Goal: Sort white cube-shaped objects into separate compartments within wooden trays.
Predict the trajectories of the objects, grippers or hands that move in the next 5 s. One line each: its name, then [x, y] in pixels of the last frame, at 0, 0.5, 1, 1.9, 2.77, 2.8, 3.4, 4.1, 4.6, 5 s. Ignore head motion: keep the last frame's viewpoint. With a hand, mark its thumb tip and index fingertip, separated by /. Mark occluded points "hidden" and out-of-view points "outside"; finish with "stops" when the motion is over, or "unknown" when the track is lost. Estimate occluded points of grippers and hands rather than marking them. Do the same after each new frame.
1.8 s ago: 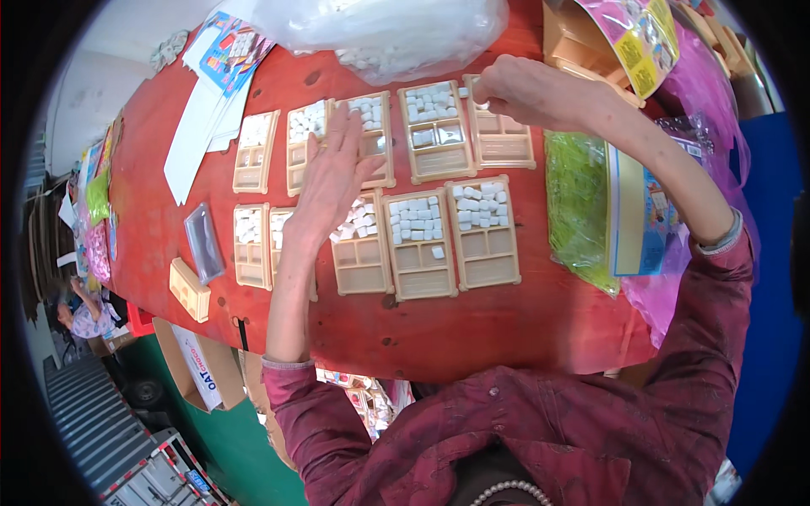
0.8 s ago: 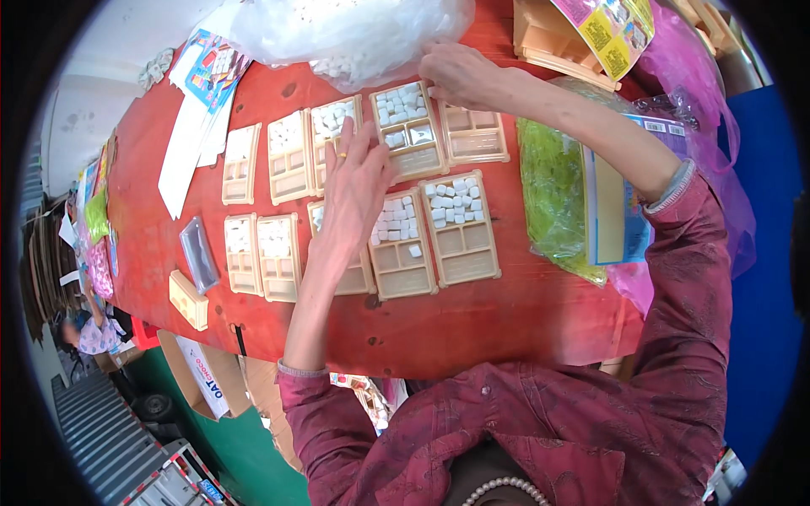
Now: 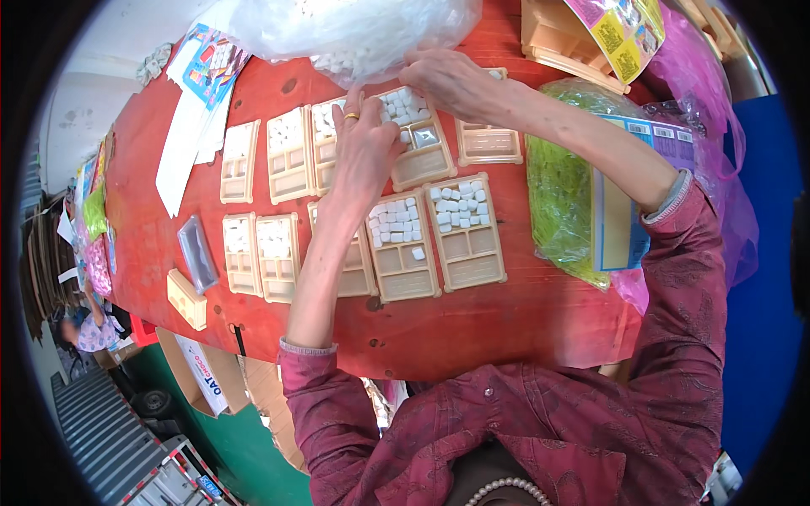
left hand: [399, 146]/[391, 143] [382, 139]/[377, 133] [382, 127]/[379, 122] [390, 113]/[391, 108] [393, 117]/[391, 113] [392, 116]/[391, 113] [391, 116]/[390, 110] [396, 112]/[397, 102] [472, 108]/[472, 97] [470, 102]/[471, 92]
right hand: [415, 86]/[422, 84] [415, 93]/[416, 96] [398, 111]/[397, 105] [415, 89]/[412, 87] [418, 86]/[421, 82] [422, 87]/[425, 83] [425, 106]/[425, 94] [459, 84]/[460, 77] [497, 91]/[490, 81] [499, 91]/[495, 84]

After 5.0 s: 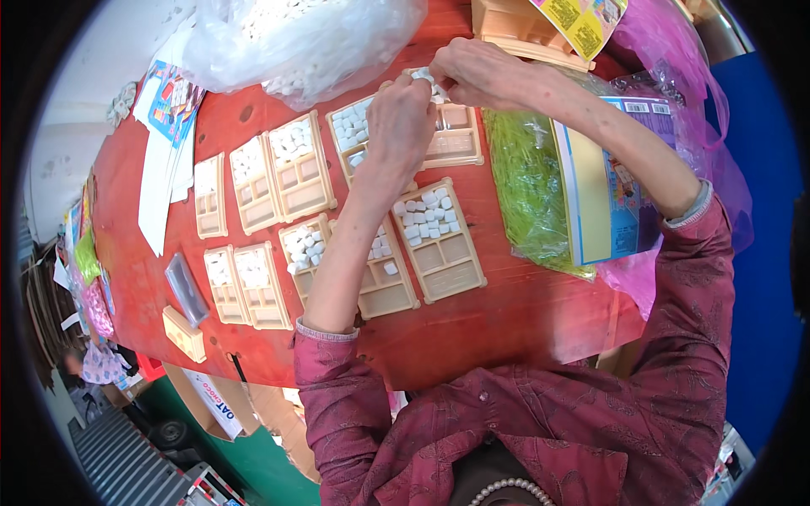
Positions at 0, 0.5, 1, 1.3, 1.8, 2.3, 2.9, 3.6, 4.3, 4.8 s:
handful of small white cubes: hidden [411, 83] [412, 87] [414, 88] [416, 92] [405, 100] [405, 106] [410, 109] [350, 203] [386, 264]
left hand: [427, 103]/[427, 93] [408, 88]/[404, 83] [424, 95]/[424, 89] [428, 97]/[427, 93] [409, 99]/[407, 91] [399, 104]/[396, 102] [398, 109]/[395, 108] [403, 116]/[401, 110] [344, 212]/[341, 207] [379, 272]/[376, 267]
right hand: [456, 87]/[451, 81] [456, 74]/[456, 67] [458, 88]/[457, 78] [458, 85]/[458, 79] [441, 64]/[438, 60] [440, 60]/[442, 54] [457, 78]/[456, 74] [437, 79]/[434, 75] [434, 156]/[432, 150] [442, 173]/[435, 175]

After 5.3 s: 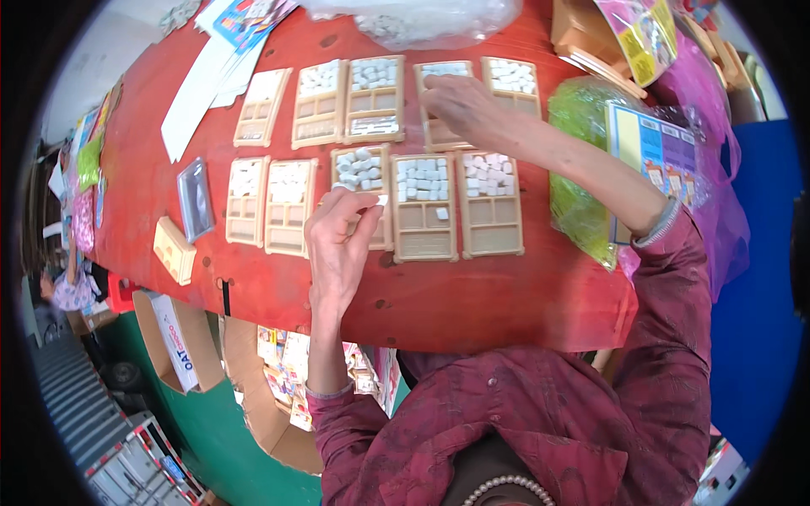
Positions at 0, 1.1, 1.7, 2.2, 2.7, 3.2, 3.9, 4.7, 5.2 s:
handful of small white cubes: [382, 201] [292, 216] [272, 219] [266, 202] [275, 198] [285, 194] [287, 206] [289, 221] [289, 222]
left hand: [379, 210]/[376, 202] [287, 220]/[289, 206] [271, 215]/[269, 204] [277, 197]/[275, 190] [284, 194]/[281, 187] [284, 202]/[282, 199] [304, 213]/[302, 212] [300, 213]/[299, 215] [303, 216]/[299, 219]
right hand: [442, 108]/[442, 108] [292, 214]/[296, 206] [277, 189]/[277, 192] [300, 162]/[301, 159] [311, 171]/[308, 173] [311, 200]/[308, 197] [317, 198]/[314, 193] [325, 203]/[322, 199] [323, 87]/[325, 77]

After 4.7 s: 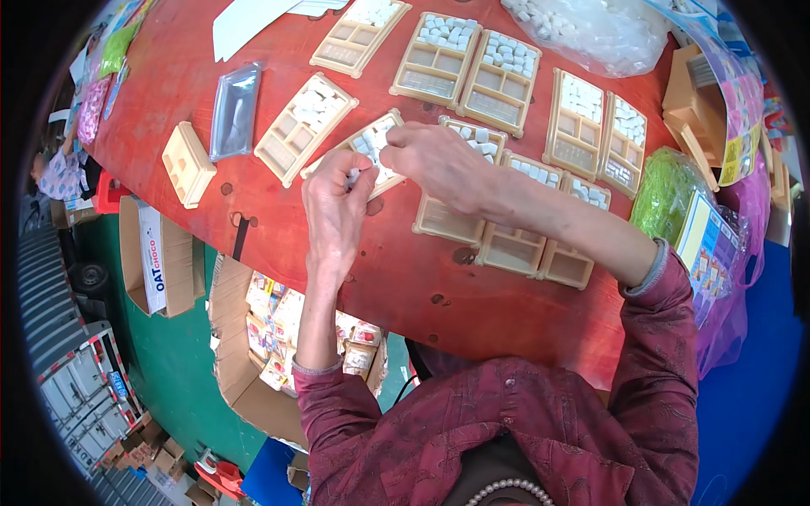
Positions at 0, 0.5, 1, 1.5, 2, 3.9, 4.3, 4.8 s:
handful of small white cubes: [354, 175] [355, 176] [355, 178] [355, 177] [346, 173] [348, 194] [350, 191] [341, 203]
left hand: [371, 170]/[369, 172] [373, 174]/[369, 176] [372, 175]/[369, 177] [374, 173]/[370, 175] [372, 166]/[368, 166] [373, 185]/[368, 185] [376, 182]/[371, 183] [365, 192]/[361, 191]
right hand: [407, 169]/[405, 164] [452, 42]/[458, 34] [424, 74]/[436, 40] [404, 78]/[415, 32] [406, 74]/[424, 27] [343, 43]/[364, 13] [334, 46]/[354, 6] [344, 14]/[342, 6]

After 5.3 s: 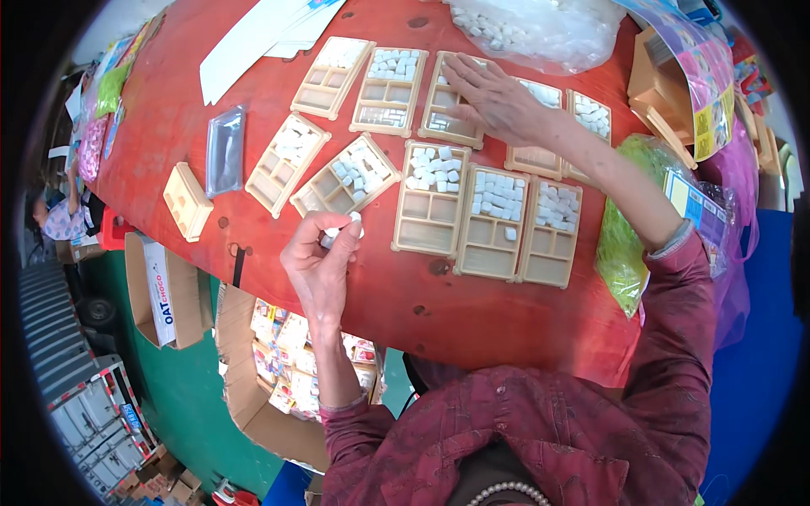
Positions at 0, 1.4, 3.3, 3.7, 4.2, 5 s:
handful of small white cubes: [334, 233] [414, 205] [406, 211] [351, 228] [318, 213] [328, 185]
left hand: [354, 222]/[350, 223] [399, 198]/[396, 191] [392, 207]/[388, 199] [338, 222]/[341, 209] [321, 207]/[316, 196] [343, 176]/[342, 176]
right hand: [451, 109]/[442, 66] [474, 55]/[475, 51] [447, 114]/[438, 69] [423, 143]/[415, 96] [381, 218]/[361, 164] [375, 191]/[356, 151]

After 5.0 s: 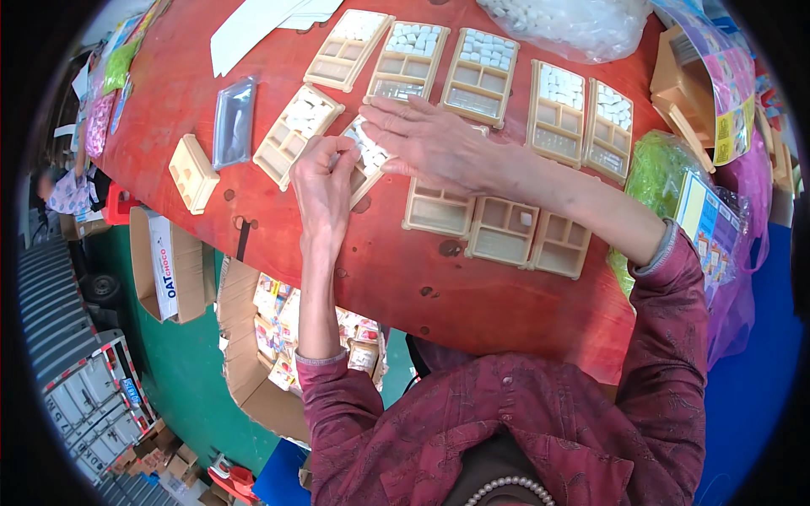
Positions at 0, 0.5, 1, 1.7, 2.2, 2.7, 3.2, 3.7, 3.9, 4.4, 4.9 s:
wooden compartment tray: [354, 158] [354, 158] [354, 158] [354, 158] [354, 158] [354, 158] [354, 158] [354, 158] [345, 163] [342, 174] [342, 179]
handful of small white cubes: [339, 158] [343, 160] [343, 160] [329, 167] [322, 182] [330, 182] [327, 182] hidden hidden hidden [277, 129]
left hand: [355, 150]/[354, 149] [360, 152]/[358, 156] [361, 152]/[359, 158] [343, 156]/[340, 154] [341, 175]/[338, 172] [347, 177]/[347, 173] [345, 174]/[348, 170] [350, 187]/[356, 169] [354, 187]/[356, 174] [295, 153]/[296, 141] [271, 115]/[277, 109]
right hand: [389, 166]/[371, 124] [388, 187]/[365, 139] [390, 178]/[380, 135] [388, 177]/[373, 143] [379, 137]/[374, 134] [368, 165]/[365, 162] [372, 147]/[365, 143] [375, 207]/[358, 150] [369, 204]/[351, 143] [348, 186]/[333, 131] [312, 164]/[304, 122]

